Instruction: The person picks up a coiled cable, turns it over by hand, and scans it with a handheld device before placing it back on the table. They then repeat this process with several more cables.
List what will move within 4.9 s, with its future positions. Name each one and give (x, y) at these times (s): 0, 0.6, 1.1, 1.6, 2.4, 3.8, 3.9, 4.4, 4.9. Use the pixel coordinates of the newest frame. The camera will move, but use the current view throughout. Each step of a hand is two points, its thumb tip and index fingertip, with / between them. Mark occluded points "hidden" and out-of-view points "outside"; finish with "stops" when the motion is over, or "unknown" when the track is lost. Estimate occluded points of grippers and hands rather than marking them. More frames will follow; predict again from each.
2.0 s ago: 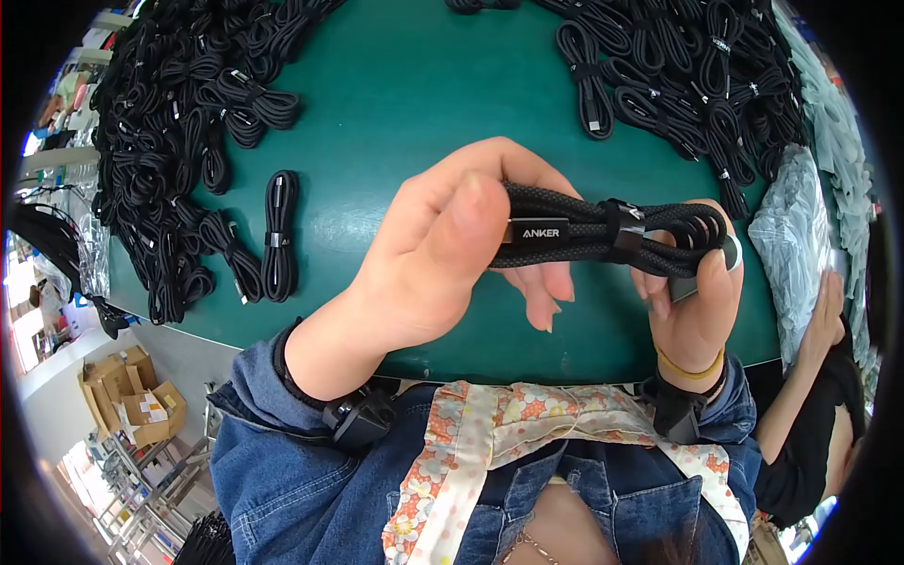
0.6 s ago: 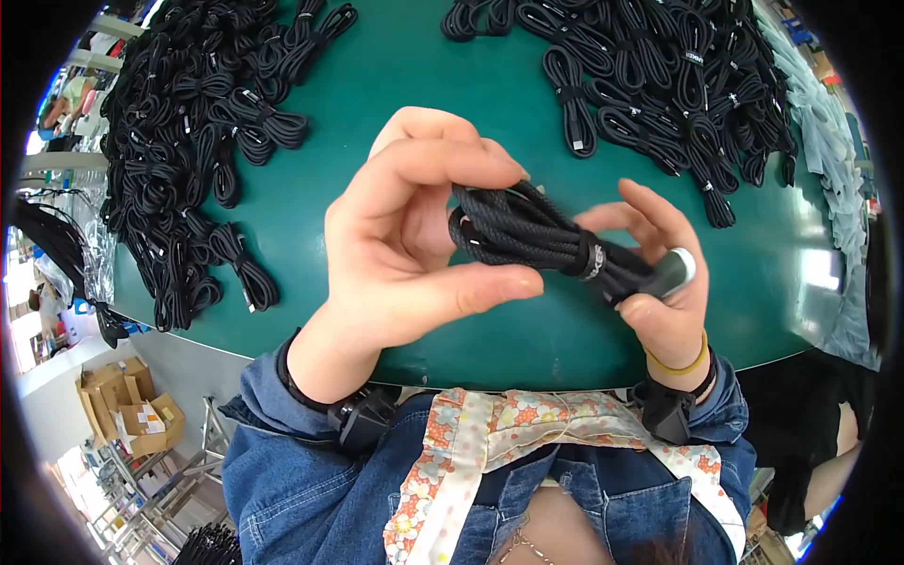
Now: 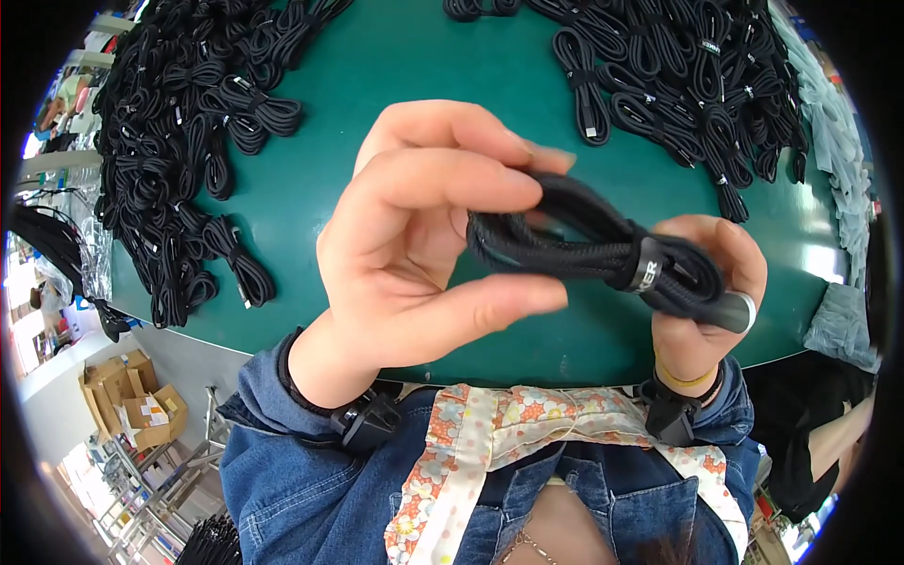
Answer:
grey and white handheld device: (727, 311) (713, 255) (699, 253) (725, 241) hidden (677, 248) (697, 248) (727, 258) (718, 258)
coiled black cable: (600, 250) (604, 267) (587, 261) (613, 290) hidden (596, 79) stops
coiled black cable: (237, 258) (237, 258) (237, 258) (237, 258) (237, 258) (644, 372) (670, 344) (592, 234) (557, 230)
left hand: (551, 327)/(508, 205) (533, 194)/(547, 219) (518, 190)/(555, 231) (525, 192)/(541, 224) (553, 298)/(575, 233) (507, 260)/(570, 199) (536, 255)/(603, 193) (567, 296)/(570, 171) (568, 301)/(560, 165)
right hand: (655, 328)/(727, 214) (736, 251)/(658, 226) (705, 221)/(665, 204) (721, 235)/(684, 212) (741, 261)/(696, 160) (679, 237)/(637, 165) (697, 237)/(657, 162) (719, 270)/(676, 189) (714, 266)/(663, 191)

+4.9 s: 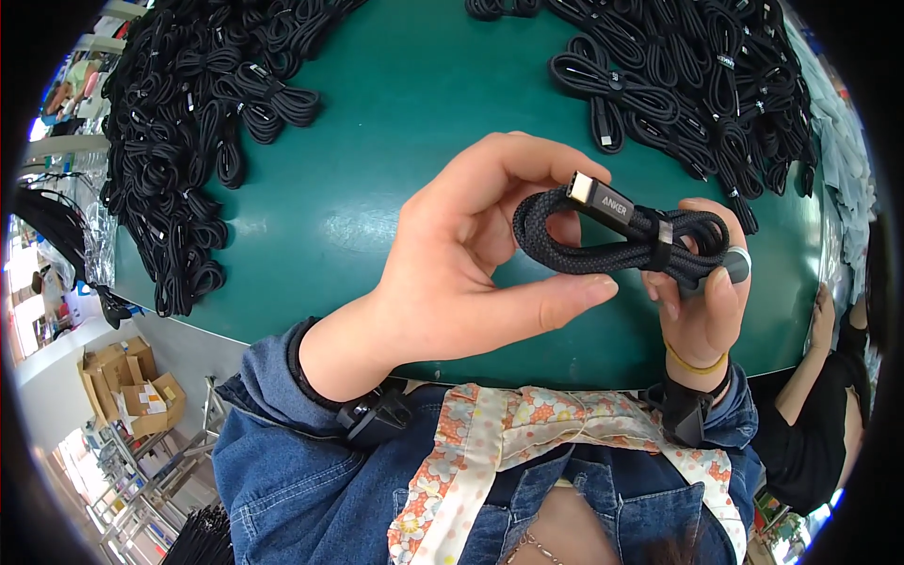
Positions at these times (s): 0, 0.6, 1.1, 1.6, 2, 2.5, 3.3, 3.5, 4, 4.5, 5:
grey and white handheld device: (729, 267) (729, 277) (724, 256) (625, 304) (702, 247) (700, 253) (733, 267) (742, 271) (736, 255) (722, 260) (639, 288)
coiled black cable: (624, 234) (619, 247) (621, 248) (537, 340) hidden hidden hidden hidden hidden hidden hidden
coiled black cable: hidden hidden hidden hidden (311, 78) (594, 223) (633, 245) (631, 245) (610, 247) (603, 242) (547, 315)
coiled black cable: (281, 96) (281, 96) (281, 96) (281, 96) (281, 96) (281, 96) (281, 96) (281, 96) (281, 96) (281, 96) (338, 103)
left hand: (589, 303)/(588, 169) (561, 184)/(552, 230) (593, 244)/(567, 238) (362, 104)/(317, 83) (365, 132)/(328, 116) (512, 260)/(508, 233) (536, 270)/(544, 247) (539, 267)/(548, 243) (565, 282)/(547, 224) (551, 244)/(525, 227) (396, 115)/(354, 96)
right hand: (726, 275)/(679, 199) (715, 297)/(667, 244) (733, 300)/(659, 267) (605, 317)/(607, 313) (738, 196)/(699, 159) (684, 229)/(664, 175) unknown

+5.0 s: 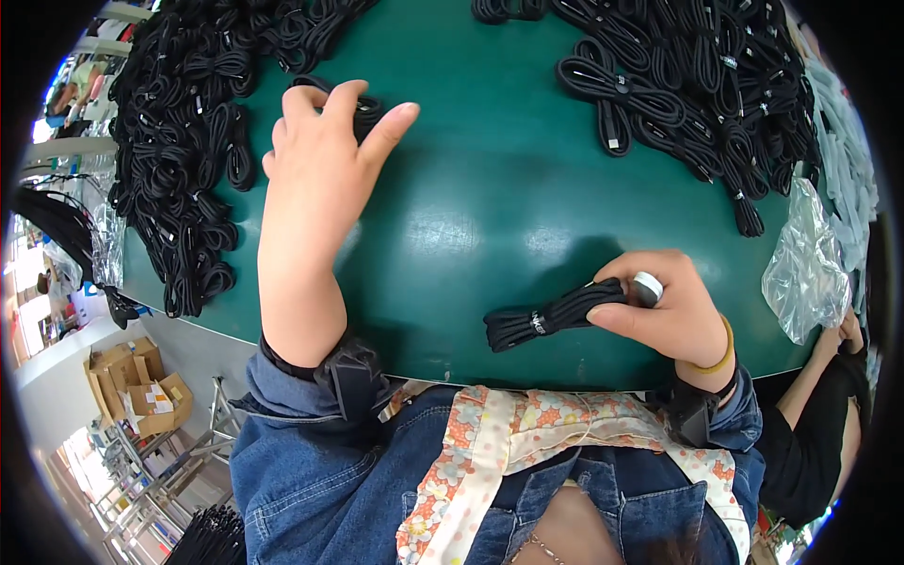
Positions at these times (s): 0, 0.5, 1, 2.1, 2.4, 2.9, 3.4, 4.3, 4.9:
grey and white handheld device: (644, 290) (714, 245) (709, 269) (730, 279) (732, 283) (726, 280) (724, 247) (709, 263) (741, 292)
coiled black cable: (346, 107) (522, 159) (600, 226) (603, 247) (605, 251) (600, 242) hidden hidden hidden
coiled black cable: hidden hidden hidden hidden hidden hidden hidden (441, 139) (615, 255)
left hand: (404, 120)/(362, 100) (491, 196)/(483, 175) (536, 255)/(535, 261) (582, 288)/(550, 213) (578, 247)/(559, 217) (559, 209)/(547, 183) (338, 69)/(306, 51) (384, 153)/(410, 121) (569, 278)/(584, 223)
right hand: (606, 311)/(599, 284) (697, 221)/(669, 171) (667, 276)/(685, 176) (710, 288)/(666, 220) (730, 309)/(675, 221) (706, 278)/(674, 213) (762, 200)/(730, 153) (715, 237)/(684, 211) (685, 306)/(701, 213)

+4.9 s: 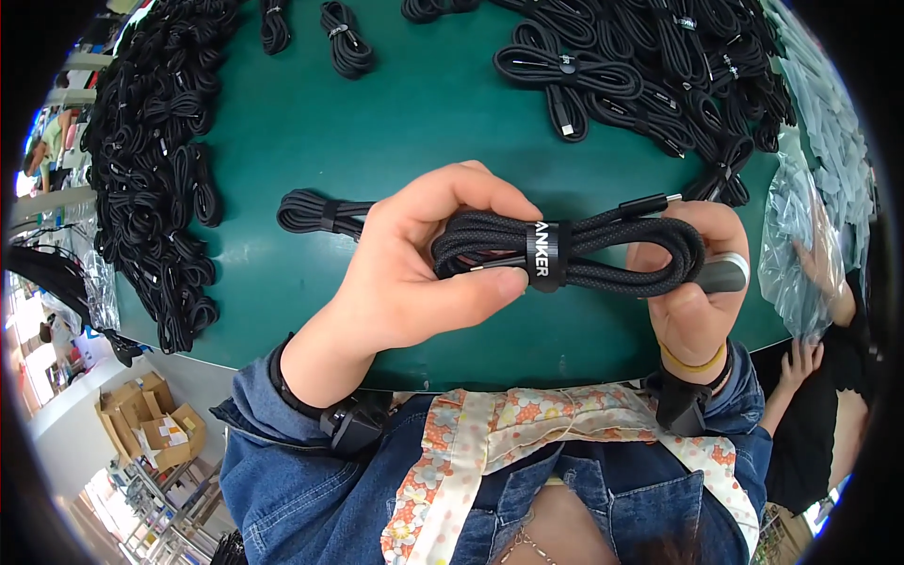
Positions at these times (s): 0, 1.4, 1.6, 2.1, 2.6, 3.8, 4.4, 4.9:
grey and white handheld device: (718, 275) (697, 261) (699, 260) (697, 253) (693, 251) (598, 243) (575, 261) (613, 224)
coiled black cable: (565, 253) (558, 259) (561, 258) (565, 250) (565, 253) (505, 294) stops
left hand: (515, 285)/(524, 224) (490, 321)/(468, 313) (491, 319)/(470, 312) (506, 283)/(490, 282) (503, 306)/(493, 297) (571, 285)/(551, 263) (576, 302)/(561, 278) (561, 282)/(559, 258)
right hand: (654, 297)/(664, 193) (664, 260)/(642, 167) (666, 260)/(644, 166) (661, 244)/(639, 167) (662, 234)/(636, 154) (603, 260)/(580, 188) (574, 278)/(555, 230) (601, 239)/(603, 195)

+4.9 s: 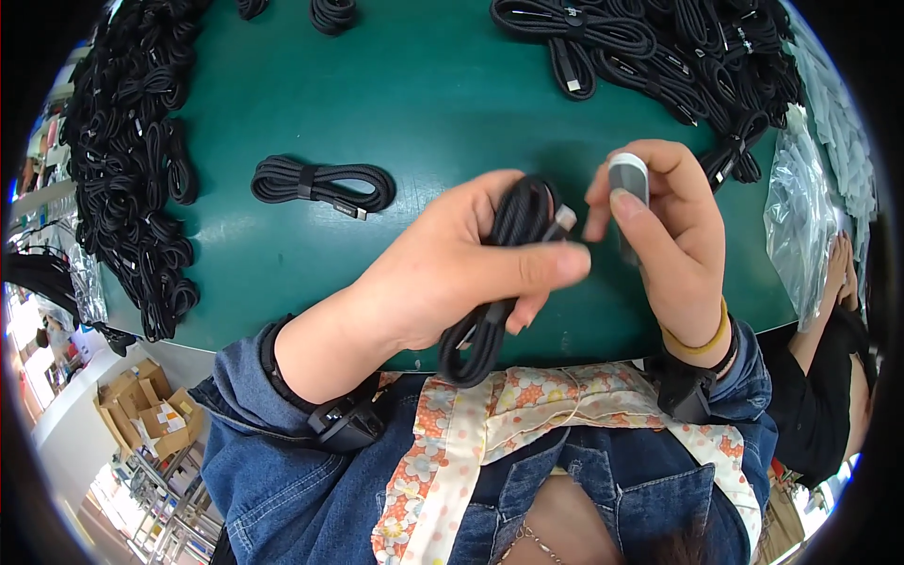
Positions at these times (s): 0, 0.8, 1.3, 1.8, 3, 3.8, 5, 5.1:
grey and white handheld device: (629, 191) (704, 257) (748, 184) (712, 250) (716, 251) (634, 236) (655, 218) (670, 208)
coiled black cable: (503, 275) (566, 160) hidden hidden hidden hidden hidden hidden
coiled black cable: (322, 185) (322, 185) (369, 164) (545, 204) (538, 223) (535, 262) (511, 165) (513, 163)
left hand: (572, 255)/(567, 226) (403, 169)/(427, 77) (352, 197)/(357, 129) (536, 274)/(507, 131) (544, 305)/(516, 138) (521, 264)/(568, 229) (447, 126)/(447, 95) (434, 123)/(438, 88)
right hand: (615, 207)/(617, 157) (626, 265)/(617, 199) (750, 146)/(727, 75) (632, 268)/(662, 134) (637, 285)/(666, 159) (597, 237)/(601, 206) (606, 230)/(599, 165) (611, 227)/(607, 149)

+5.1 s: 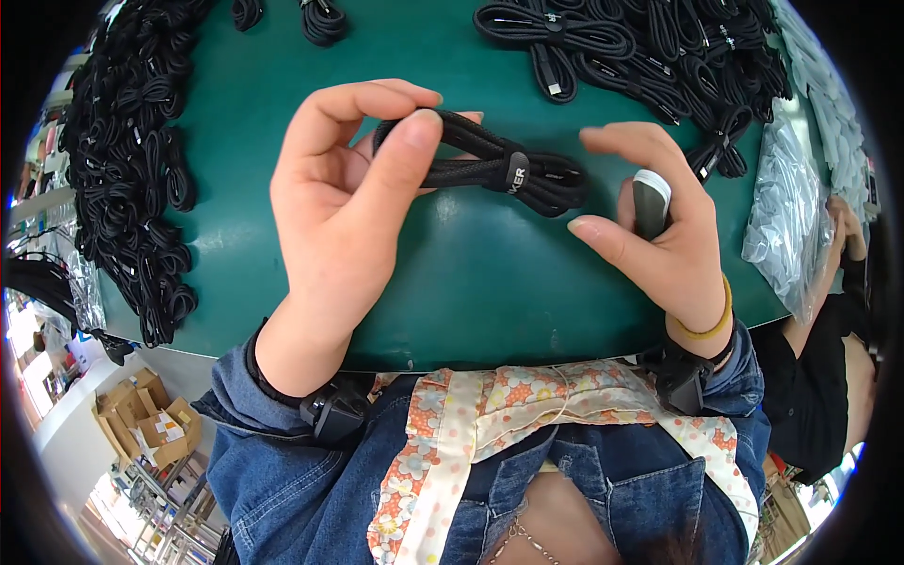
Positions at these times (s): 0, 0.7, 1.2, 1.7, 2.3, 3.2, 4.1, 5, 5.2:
grey and white handheld device: (650, 202) (666, 244) (658, 234) (635, 256) (622, 229) (654, 220) (626, 169) (579, 150) (595, 142)
coiled black cable: (487, 164) (471, 189) (466, 158) (509, 168) (484, 169) (458, 177) (213, 114) hidden hidden
left hand: (413, 130)/(417, 97) (538, 244)/(531, 152) (532, 222)/(523, 140) (546, 250)/(550, 204) (535, 237)/(531, 193) (532, 219)/(514, 173) (217, 124)/(231, 67) unknown
right hand: (592, 224)/(584, 148) (595, 231)/(606, 186) (590, 212)/(592, 185) (564, 271)/(587, 259) (563, 249)/(583, 257) (588, 239)/(584, 222) (580, 181)/(579, 178) (552, 156)/(549, 160) (561, 142)/(553, 149)

